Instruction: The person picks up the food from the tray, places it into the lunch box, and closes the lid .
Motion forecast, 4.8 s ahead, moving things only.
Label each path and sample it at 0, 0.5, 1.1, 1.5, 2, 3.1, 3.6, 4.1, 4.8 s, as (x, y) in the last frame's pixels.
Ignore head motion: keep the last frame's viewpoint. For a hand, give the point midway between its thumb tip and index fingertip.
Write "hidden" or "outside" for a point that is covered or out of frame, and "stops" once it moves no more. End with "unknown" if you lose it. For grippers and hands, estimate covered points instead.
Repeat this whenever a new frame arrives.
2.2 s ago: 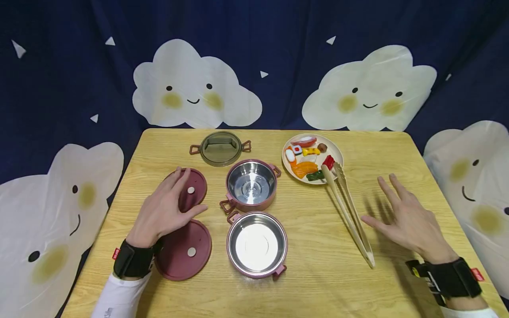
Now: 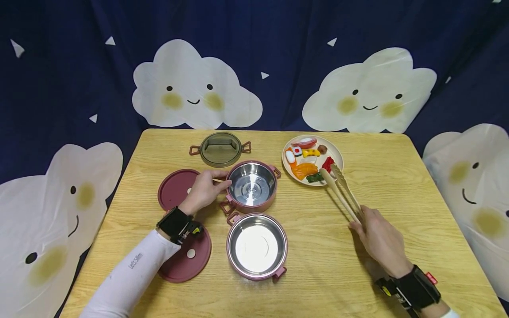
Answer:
cream plastic tongs: (355, 214) (362, 208) (369, 202) (377, 186) (381, 166) (388, 154) (384, 155) (378, 151) (365, 145)
right hand: (359, 216) (365, 209) (371, 203) (382, 189) (387, 171) (387, 158) (382, 157) (379, 155) (367, 144)

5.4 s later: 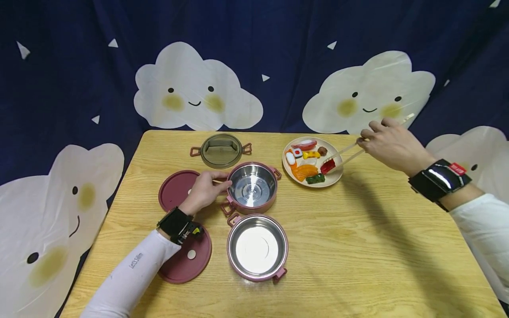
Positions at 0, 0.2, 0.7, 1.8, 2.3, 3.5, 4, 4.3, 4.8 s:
cream plastic tongs: (364, 146) (366, 146) (371, 144) (365, 142) (341, 146) (288, 164) (281, 165) stops
red toy food piece: (328, 166) (328, 166) (329, 163) (310, 159) (288, 165) (253, 182) (247, 182) (245, 183) (243, 183)
right hand: (368, 144) (369, 145) (372, 146) (361, 142) (341, 144) (294, 158) (287, 159) stops

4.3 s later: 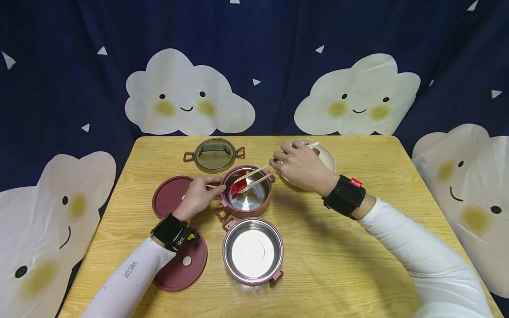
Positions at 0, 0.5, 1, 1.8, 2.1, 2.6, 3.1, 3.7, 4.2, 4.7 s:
cream plastic tongs: (273, 169) (272, 170) (272, 170) (279, 167) (292, 159) (325, 150) (348, 153) (357, 160) (355, 161) (352, 161)
right hand: (279, 162) (277, 163) (277, 165) (285, 160) (297, 156) (325, 151) (350, 154) (357, 162) (355, 164) (353, 163)

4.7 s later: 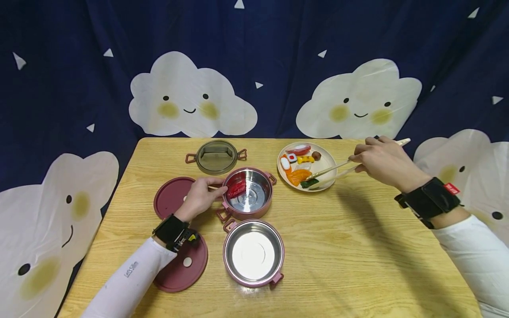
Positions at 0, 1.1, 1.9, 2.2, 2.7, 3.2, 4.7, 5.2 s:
cream plastic tongs: (353, 164) (356, 160) (351, 150) (340, 150) (310, 157) (286, 168) (273, 176) (286, 167)
green toy food piece: (309, 183) (310, 178) (299, 169) (286, 171) (265, 181) (251, 192) (240, 197) (239, 199)
right hand: (354, 166) (356, 160) (350, 150) (340, 151) (312, 157) (293, 165) (280, 174) (291, 168)

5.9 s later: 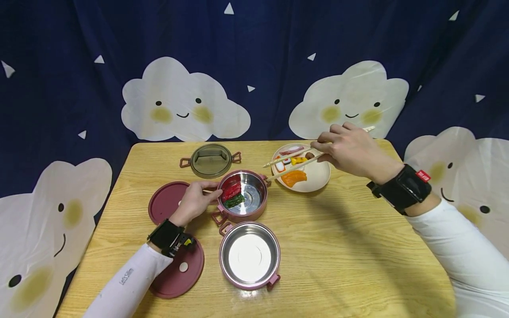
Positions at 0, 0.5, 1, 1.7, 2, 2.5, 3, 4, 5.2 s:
cream plastic tongs: (317, 152) (332, 149) (329, 155) (327, 153) (330, 154) (335, 155) (333, 155) (335, 156) (333, 139)
orange toy chicken wing: (296, 178) (296, 178) (296, 178) (296, 178) (298, 179) (300, 182) (300, 182) (301, 182) (290, 168)
right hand: (317, 153) (332, 151) (332, 156) (331, 155) (333, 155) (338, 158) (337, 158) (339, 157) (336, 142)

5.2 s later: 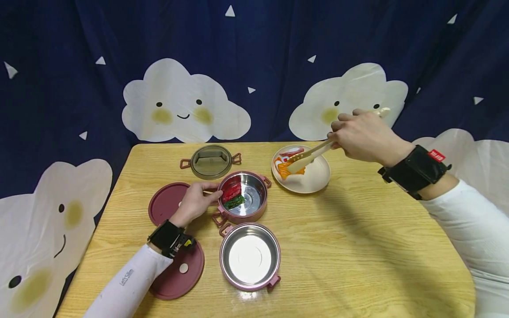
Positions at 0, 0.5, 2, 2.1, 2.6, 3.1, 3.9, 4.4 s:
cream plastic tongs: (333, 140) (318, 139) (269, 171) (268, 172) (266, 172) (267, 170) (283, 155) (309, 137)
orange toy chicken wing: (291, 169) (273, 169) (249, 202) stops
right hand: (337, 143) (323, 140) (277, 166) (276, 166) (275, 167) (275, 165) (287, 156) (311, 141)

